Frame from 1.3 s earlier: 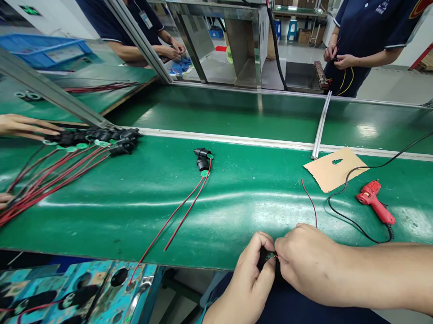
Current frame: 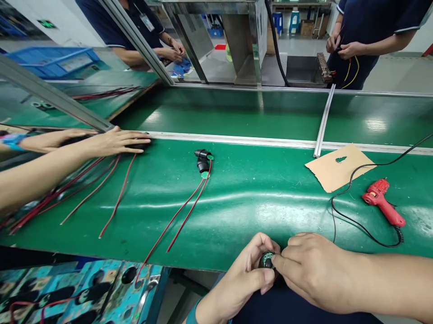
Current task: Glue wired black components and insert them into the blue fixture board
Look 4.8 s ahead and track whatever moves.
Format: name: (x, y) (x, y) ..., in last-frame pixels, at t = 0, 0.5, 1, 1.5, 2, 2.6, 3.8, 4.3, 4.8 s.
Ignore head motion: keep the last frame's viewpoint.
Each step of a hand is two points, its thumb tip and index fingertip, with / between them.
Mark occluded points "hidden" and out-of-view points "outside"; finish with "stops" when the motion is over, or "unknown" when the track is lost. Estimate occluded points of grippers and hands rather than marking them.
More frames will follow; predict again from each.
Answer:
black socket component with green cap and red wire: (267, 261) (265, 254) (266, 255) (268, 251) (268, 250) (260, 245) (255, 244) (233, 265) outside
left hand: (276, 272)/(274, 258) (267, 254)/(273, 249) (268, 252)/(274, 256) (276, 247)/(277, 251) (275, 246)/(274, 248) (265, 240)/(266, 241) (258, 241)/(261, 240) (242, 263)/(240, 259) outside
right hand: (280, 273)/(281, 278) (280, 269)/(267, 261) (278, 268)/(275, 272) (285, 258)/(281, 271) (284, 259)/(272, 262) (291, 242)/(287, 247) (297, 229)/(291, 232) (280, 266)/(272, 255) outside

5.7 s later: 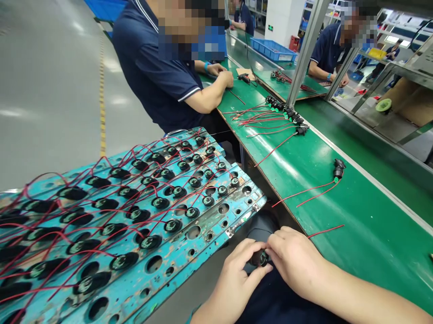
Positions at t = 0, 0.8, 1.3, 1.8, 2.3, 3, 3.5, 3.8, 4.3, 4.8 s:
black socket component with green cap and red wire: (261, 258) (254, 260) (267, 260) (284, 267) (275, 260) (289, 267) (296, 272) (294, 268) (305, 266) (302, 270)
left hand: (269, 264)/(271, 253) (263, 267)/(265, 251) (273, 270)/(266, 227) (289, 279)/(293, 255) (282, 266)/(282, 251) (298, 273)/(297, 261) (296, 279)/(306, 268) (294, 274)/(306, 263) (308, 275)/(308, 265) (306, 263)/(309, 274)
right hand: (271, 248)/(272, 258) (288, 210)/(288, 218) (313, 206)/(306, 202) (291, 271)/(290, 270) (342, 206)/(338, 209) (300, 289)/(291, 264) (306, 294)/(299, 270) (306, 292)/(295, 264) (329, 290)/(320, 261) (333, 271)/(326, 252)

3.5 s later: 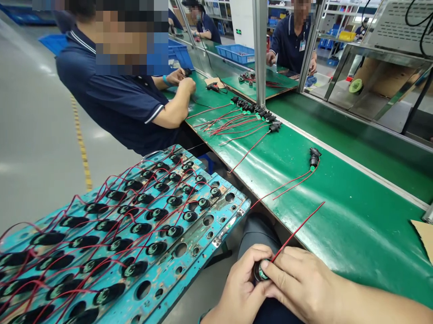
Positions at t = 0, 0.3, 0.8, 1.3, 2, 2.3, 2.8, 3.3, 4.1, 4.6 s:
black socket component with green cap and red wire: (261, 270) (262, 267) (268, 262) (271, 266) (278, 264) (278, 265) (278, 271) (274, 278) (261, 277) (265, 282)
left hand: (268, 276)/(273, 264) (267, 271)/(274, 259) (277, 270)/(278, 260) (273, 259)/(280, 269) (276, 260)/(284, 266) (277, 261)/(284, 268) (281, 269)/(288, 256) (276, 275)/(285, 258) (263, 271)/(276, 254) (271, 291)/(281, 270)
right hand: (267, 290)/(258, 268) (272, 287)/(260, 262) (287, 282)/(271, 256) (299, 261)/(291, 244) (301, 257)/(292, 250) (302, 258)/(293, 252) (316, 240)/(309, 230) (310, 217)/(312, 224) (293, 232)/(299, 241) (277, 257)/(280, 253)

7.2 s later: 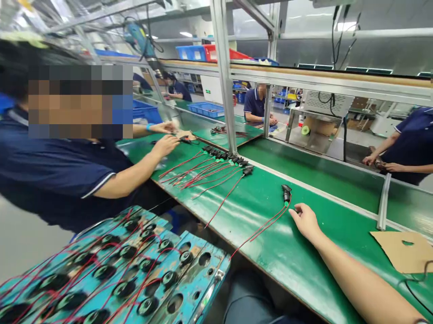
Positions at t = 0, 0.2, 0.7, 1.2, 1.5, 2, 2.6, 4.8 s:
black socket component with green cap and red wire: (287, 189) (287, 189) (287, 189) (298, 177) (328, 211) (346, 269) (346, 284) (344, 279)
right hand: (290, 208)/(293, 207) (289, 198)/(292, 197) unknown

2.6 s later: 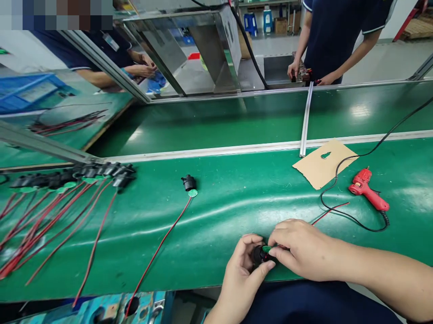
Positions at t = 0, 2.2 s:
left hand: (271, 260)/(262, 245) (258, 252)/(261, 251)
right hand: (273, 254)/(272, 257) (269, 259)/(264, 262)

